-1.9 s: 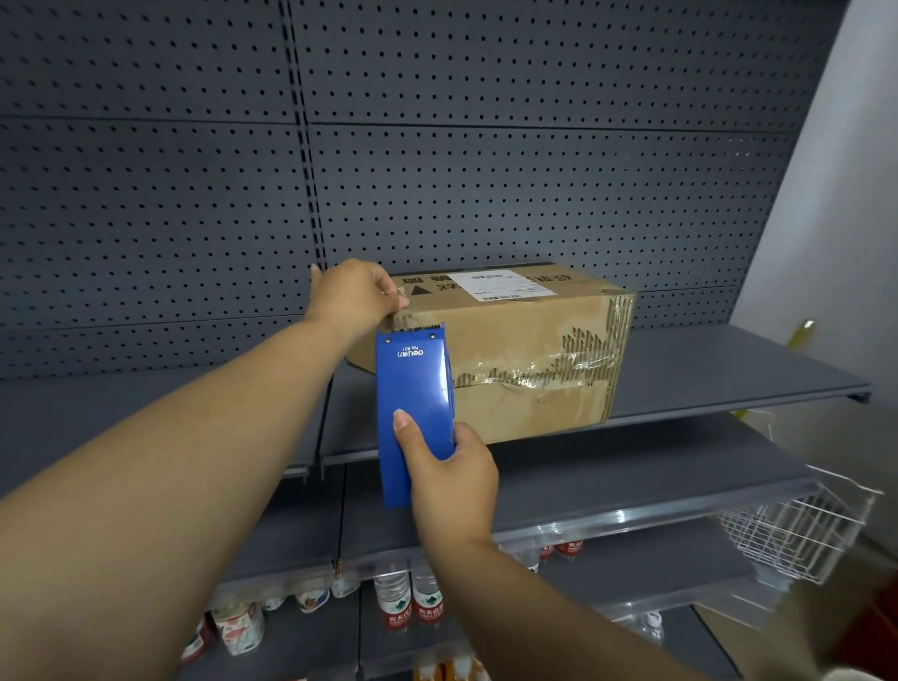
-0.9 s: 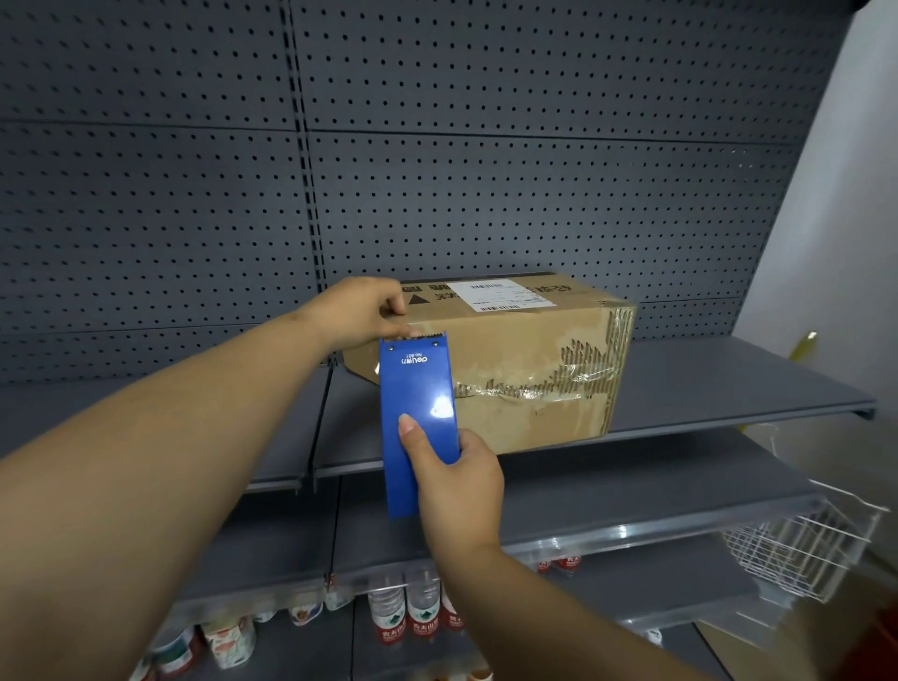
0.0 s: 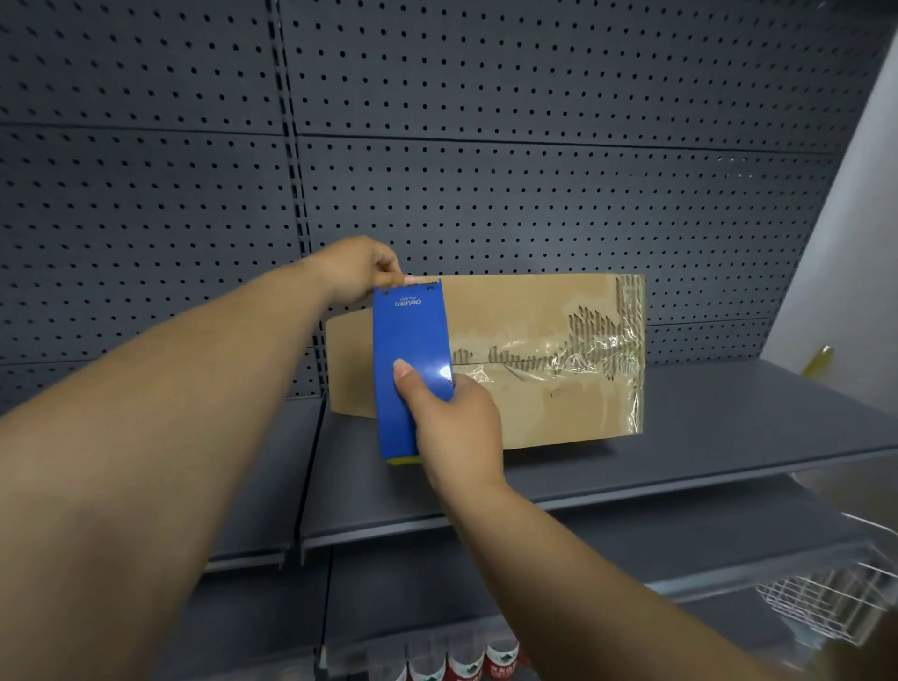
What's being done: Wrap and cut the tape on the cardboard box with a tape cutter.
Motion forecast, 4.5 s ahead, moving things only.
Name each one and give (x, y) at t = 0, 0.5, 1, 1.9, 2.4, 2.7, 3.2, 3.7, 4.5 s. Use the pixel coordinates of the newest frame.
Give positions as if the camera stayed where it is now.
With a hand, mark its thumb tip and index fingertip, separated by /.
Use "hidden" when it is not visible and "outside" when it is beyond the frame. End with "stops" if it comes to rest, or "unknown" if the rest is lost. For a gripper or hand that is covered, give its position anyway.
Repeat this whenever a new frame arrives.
brown cardboard box: (502, 359) (497, 353) (495, 349) (496, 352) (495, 356) (498, 350) (496, 350) (500, 341) (506, 341)
blue tape cutter with tape roll: (411, 368) (411, 412) (405, 430) (384, 443) (382, 444) (388, 436) (397, 437) (409, 425) (416, 466)
left hand: (417, 282)/(395, 293) (419, 273)/(393, 287) (412, 265)/(383, 274) (411, 266)/(371, 290) (417, 280)/(397, 242) (433, 294)/(417, 223) (430, 294)/(419, 241) (443, 295)/(425, 223) (451, 287)/(430, 219)
right hand: (398, 359)/(402, 384) (395, 409)/(401, 436) (391, 422)/(395, 449) (368, 435)/(367, 463) (368, 431)/(371, 456) (374, 421)/(378, 449) (383, 425)/(388, 454) (396, 413)/(396, 440) (398, 465)/(405, 492)

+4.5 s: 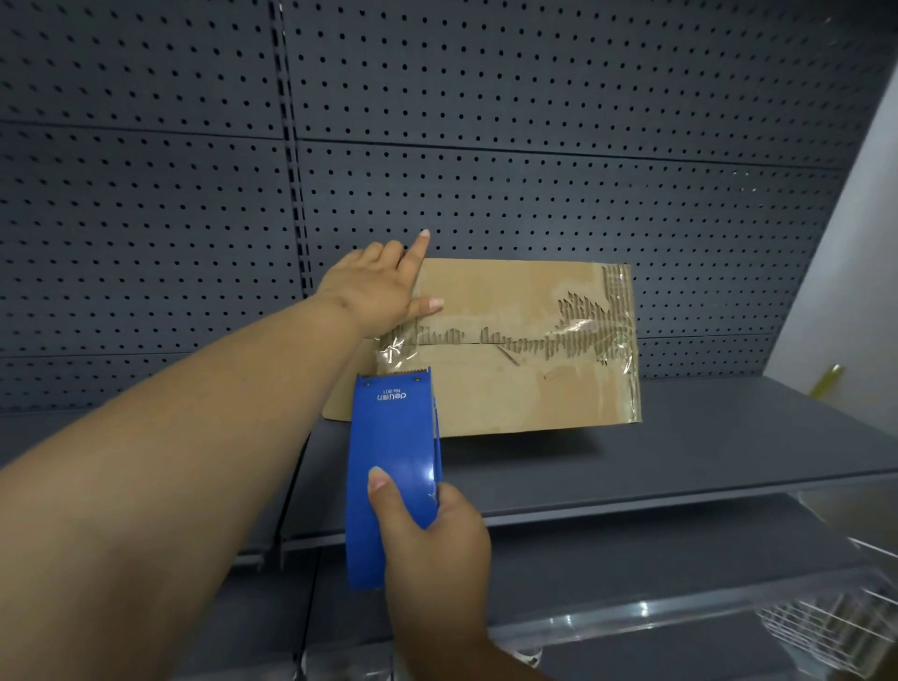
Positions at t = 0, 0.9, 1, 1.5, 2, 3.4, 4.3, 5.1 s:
brown cardboard box: (495, 348) (492, 337) (491, 336) (499, 341) (491, 347) (502, 367) stops
blue tape cutter with tape roll: (393, 470) (394, 454) (394, 454) (407, 459) (412, 405) (450, 504) (459, 578) (457, 580)
left hand: (441, 292)/(422, 223) (427, 285)/(402, 228) (425, 294)/(406, 229) (418, 247)/(402, 270) (388, 243)/(371, 268) (422, 318)/(431, 290) (423, 317)/(433, 291) (430, 321)/(430, 291)
right hand: (373, 468)/(381, 497) (379, 445)/(384, 469) (378, 445)/(385, 470) (388, 449)/(391, 480) (388, 386)/(381, 408) (423, 464)/(421, 496) (429, 555)/(431, 593) (427, 546)/(426, 580)

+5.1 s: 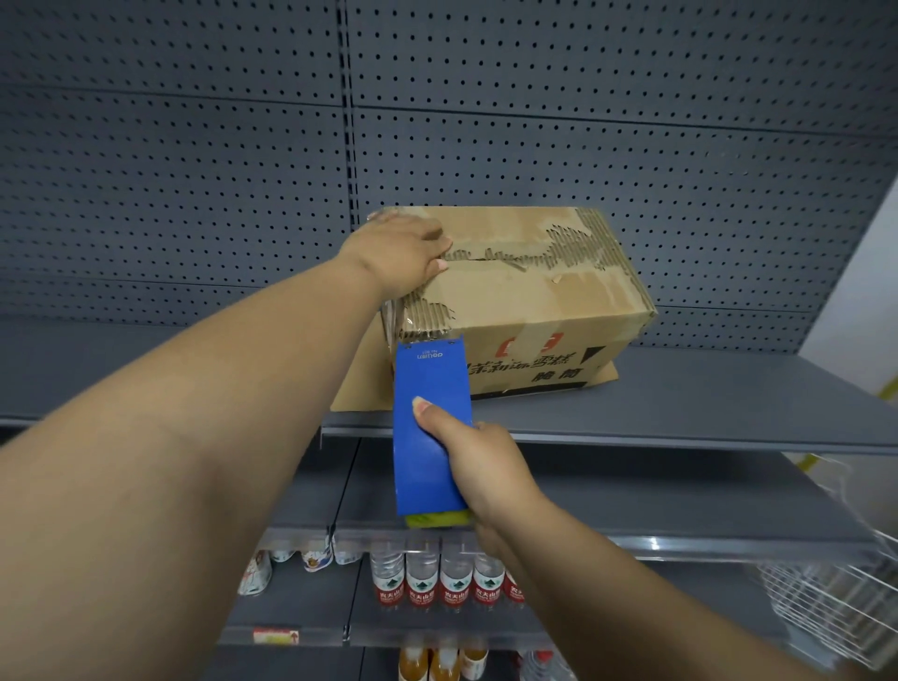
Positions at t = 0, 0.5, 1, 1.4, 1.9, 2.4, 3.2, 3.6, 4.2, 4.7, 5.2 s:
brown cardboard box: (505, 305) (499, 304) (505, 306) (504, 307) (499, 302) (498, 300) (507, 281) (500, 289) (497, 289) (500, 284) (492, 287)
blue tape cutter with tape roll: (431, 428) (423, 416) (444, 440) (450, 456) (440, 422) (432, 403) (458, 404) (458, 404) (449, 387) (456, 390) (489, 367)
left hand: (442, 258)/(448, 237) (465, 293)/(472, 259) (472, 298)/(478, 265) (472, 301)/(477, 264) (471, 293)/(474, 261) (468, 288)/(473, 259) (463, 310)/(477, 266) (471, 294)/(475, 263) (469, 289)/(473, 260) (467, 291)/(474, 261) (466, 283)/(472, 255)
right hand: (411, 401)/(410, 426) (406, 390)/(402, 413) (425, 410)/(426, 435) (427, 415)/(431, 448) (431, 358)/(459, 364) (384, 371)/(445, 341) (386, 345)/(415, 294) (396, 355)/(427, 352) (398, 342)/(434, 335) (397, 346)/(430, 340) (443, 338)/(463, 328)

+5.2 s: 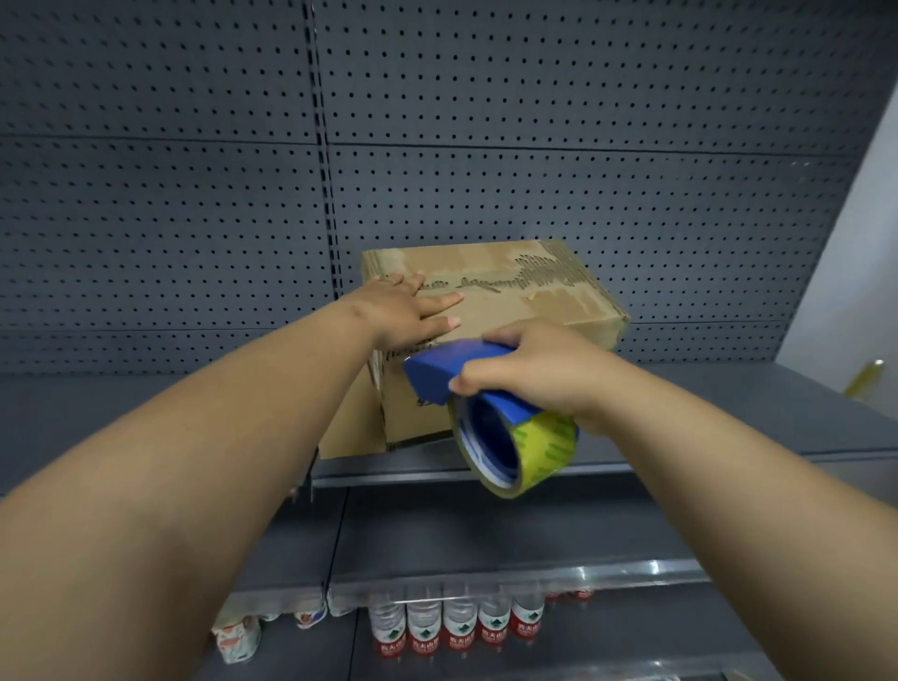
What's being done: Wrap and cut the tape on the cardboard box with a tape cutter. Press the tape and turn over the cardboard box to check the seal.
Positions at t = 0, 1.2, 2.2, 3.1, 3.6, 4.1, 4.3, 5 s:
brown cardboard box: (484, 322) (503, 332) (510, 338) (508, 326) (499, 331) (484, 335) stops
blue tape cutter with tape roll: (494, 416) (642, 221) (642, 360) (650, 367) stops
left hand: (457, 321)/(460, 290) (588, 308)/(535, 281) (584, 298)/(550, 276) (560, 329)/(553, 299) (487, 314)/(475, 315) (404, 273)/(362, 239) (407, 277)/(359, 238) (399, 306)/(363, 264)
right hand: (445, 389)/(463, 374) (610, 266)/(629, 193) (638, 384)/(627, 346) (531, 239)/(533, 207) (493, 277)/(503, 239) (485, 296)/(505, 249) (483, 300)/(504, 253) (477, 292)/(498, 246)

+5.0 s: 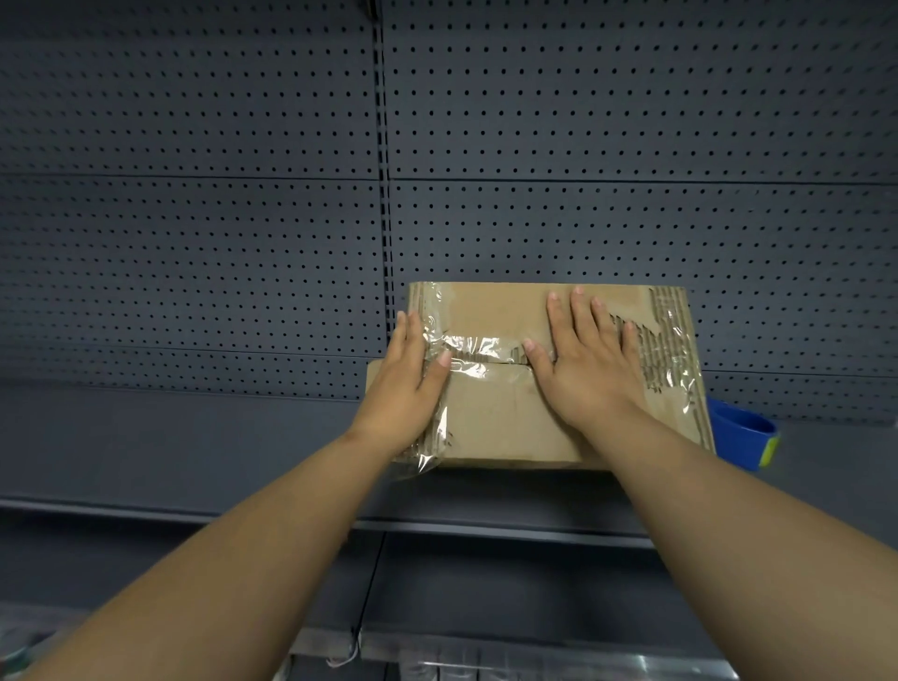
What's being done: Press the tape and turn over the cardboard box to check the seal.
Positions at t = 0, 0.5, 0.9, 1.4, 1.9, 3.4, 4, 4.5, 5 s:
brown cardboard box: (540, 379) (535, 376) (531, 373) (532, 369) (537, 368) (532, 457) (510, 354) (498, 399) (498, 398)
left hand: (447, 348)/(413, 301) (465, 437)/(425, 339) (452, 470)/(422, 358) (451, 459)/(431, 352) (456, 396)/(409, 324) (411, 329)/(403, 363) (399, 316)/(376, 314) (407, 391)/(369, 377) (388, 294)/(382, 295)
right hand: (532, 335)/(558, 286) (529, 326)/(552, 282) (526, 332)/(548, 285) (527, 327)/(549, 284) (528, 328)/(552, 283) (661, 320)/(657, 392) (632, 363)/(648, 333) (610, 461)/(630, 398) (615, 283)/(626, 264)

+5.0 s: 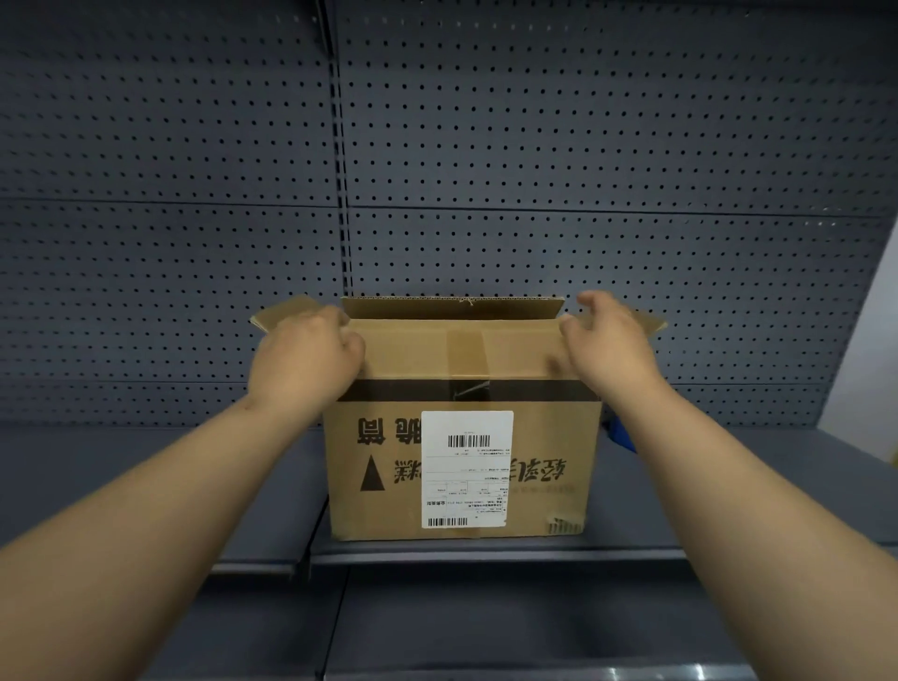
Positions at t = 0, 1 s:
left hand: (348, 322)/(343, 324) (352, 329)/(333, 300)
right hand: (565, 308)/(574, 290) (540, 359)/(608, 302)

